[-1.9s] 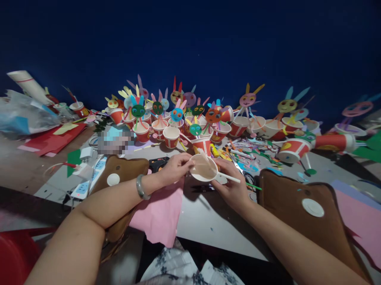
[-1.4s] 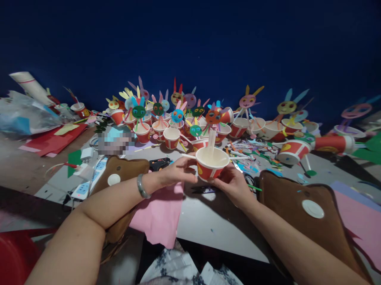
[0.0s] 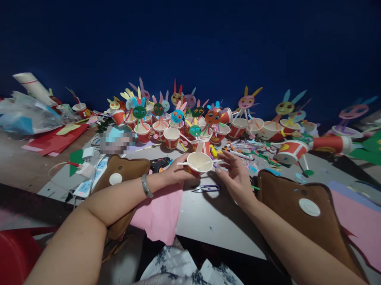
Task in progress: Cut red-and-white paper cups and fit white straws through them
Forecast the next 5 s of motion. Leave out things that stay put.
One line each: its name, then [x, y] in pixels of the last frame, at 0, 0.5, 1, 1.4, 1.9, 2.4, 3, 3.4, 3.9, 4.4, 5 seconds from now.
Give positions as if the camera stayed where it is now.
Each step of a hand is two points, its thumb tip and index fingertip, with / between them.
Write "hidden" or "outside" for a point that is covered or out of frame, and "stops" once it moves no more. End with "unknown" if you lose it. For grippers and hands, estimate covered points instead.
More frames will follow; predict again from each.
red-and-white paper cup with white straws: [199, 165] [209, 185] [208, 185] [208, 181] [208, 181] [201, 165] [200, 163] [198, 165] [200, 166] [198, 146] [207, 171]
left hand: [207, 176]/[205, 165] [208, 199]/[210, 181] [207, 202]/[210, 191] [204, 199]/[211, 178] [203, 196]/[209, 175] [205, 178]/[207, 162] [207, 175]/[207, 163] [202, 177]/[203, 158] [201, 178]/[199, 157] [190, 149]/[193, 145] [200, 187]/[209, 158]
right hand: [216, 166]/[221, 151] [217, 172]/[216, 168] [217, 174]/[217, 176] [216, 174]/[215, 174] [218, 172]/[218, 168] [222, 164]/[223, 154] [220, 163]/[219, 154] [220, 162]/[225, 148] [213, 170]/[209, 166] [221, 166]/[220, 164] [243, 159]/[230, 155]

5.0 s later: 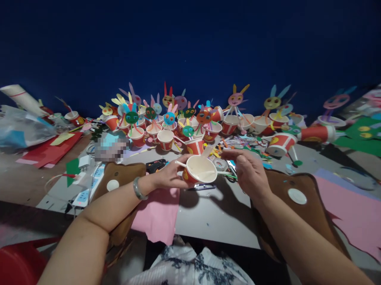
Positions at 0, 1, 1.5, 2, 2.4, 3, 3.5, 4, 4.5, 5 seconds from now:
red-and-white paper cup with white straws: [199, 171] [184, 155] [179, 147] [180, 148] [184, 153] [192, 164] [189, 163] [188, 158] [193, 165] [193, 166]
purple thread snips: [203, 187] [203, 187] [203, 187] [202, 185] [207, 181] [217, 194] [236, 170] [207, 183] stops
left hand: [194, 188]/[201, 159] [187, 166]/[185, 137] [179, 151]/[182, 135] [177, 145]/[181, 144] [182, 151]/[186, 150] [194, 181]/[194, 150] [194, 177]/[194, 148] [187, 154]/[189, 154] [192, 160]/[193, 160] [193, 161]/[194, 164]
right hand: [232, 158]/[221, 154] [226, 166]/[226, 167] [216, 183]/[214, 181] [210, 188]/[207, 188] [206, 185]/[210, 186] [215, 205]/[217, 199] [239, 176]/[233, 181] [204, 185]/[210, 183] [202, 181]/[211, 182] [201, 184]/[213, 184]

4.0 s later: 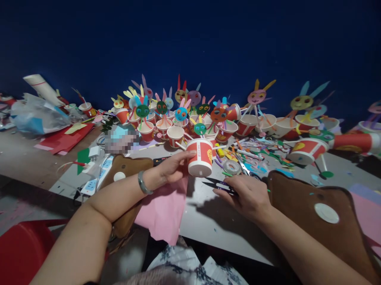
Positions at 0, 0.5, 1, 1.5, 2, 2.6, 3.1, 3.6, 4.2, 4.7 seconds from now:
red-and-white paper cup with white straws: [200, 158] [204, 165] [204, 166] [204, 164] [203, 161] [206, 167] [204, 167] [206, 173] [211, 183] [211, 176]
purple thread snips: [220, 186] [219, 184] [217, 184] [215, 185] [222, 188] [263, 171] [243, 164] [245, 166] [230, 183] [229, 174]
left hand: [199, 152]/[200, 153] [203, 159]/[205, 160] [205, 160]/[206, 164] [204, 160]/[204, 161] [202, 157]/[203, 157] [208, 184]/[208, 154] [207, 181]/[206, 154] [211, 187]/[214, 163] [208, 193]/[221, 171] [210, 191]/[217, 162]
right hand: [216, 188]/[222, 186] [214, 183]/[224, 185] [212, 186]/[225, 188] [213, 185]/[226, 190] [216, 188]/[227, 188] [236, 162]/[248, 178] [223, 165]/[222, 166] [225, 165]/[228, 155] [221, 176]/[216, 170] [219, 170]/[215, 159]

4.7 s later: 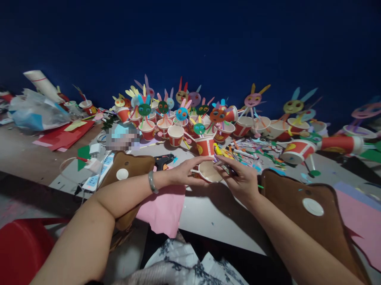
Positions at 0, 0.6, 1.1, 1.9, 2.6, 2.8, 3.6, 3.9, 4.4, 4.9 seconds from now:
red-and-white paper cup with white straws: [210, 173] [209, 170] [207, 170] [205, 170] [206, 171] [205, 170] stops
purple thread snips: [227, 169] [225, 169] [225, 169] [223, 169] [224, 171] [242, 170] [225, 168] [223, 167] [231, 158] [235, 156]
left hand: [209, 186]/[216, 159] [208, 185]/[214, 155] [206, 176]/[212, 159] [204, 176]/[214, 162] [204, 176]/[216, 160] [202, 174]/[214, 157] [208, 168]/[208, 162] [209, 164]/[204, 166] [205, 162]/[200, 162] [205, 169]/[204, 160]
right hand: [217, 167]/[214, 157] [218, 170]/[214, 156] [218, 170]/[216, 154] [219, 171]/[220, 153] [220, 173]/[218, 155] [228, 165]/[246, 144] [214, 167]/[209, 163] [213, 166]/[208, 162] [221, 159]/[217, 155] [233, 160]/[236, 151]

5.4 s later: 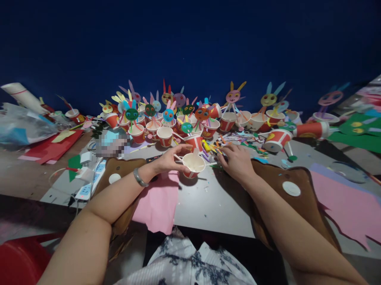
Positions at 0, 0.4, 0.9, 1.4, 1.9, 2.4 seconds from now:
red-and-white paper cup with white straws: [193, 165] [192, 165] [194, 164] [199, 161] [200, 162] [198, 170]
left hand: [191, 171]/[193, 148] [183, 167]/[188, 141] [192, 161]/[194, 149] [189, 154]/[186, 153] [188, 153]/[184, 155] [200, 182]/[204, 171]
right hand: [218, 153]/[217, 150] [198, 178]/[206, 141] [195, 172]/[193, 157] [200, 168]/[199, 151] [202, 167]/[201, 149] [215, 159]/[206, 154]

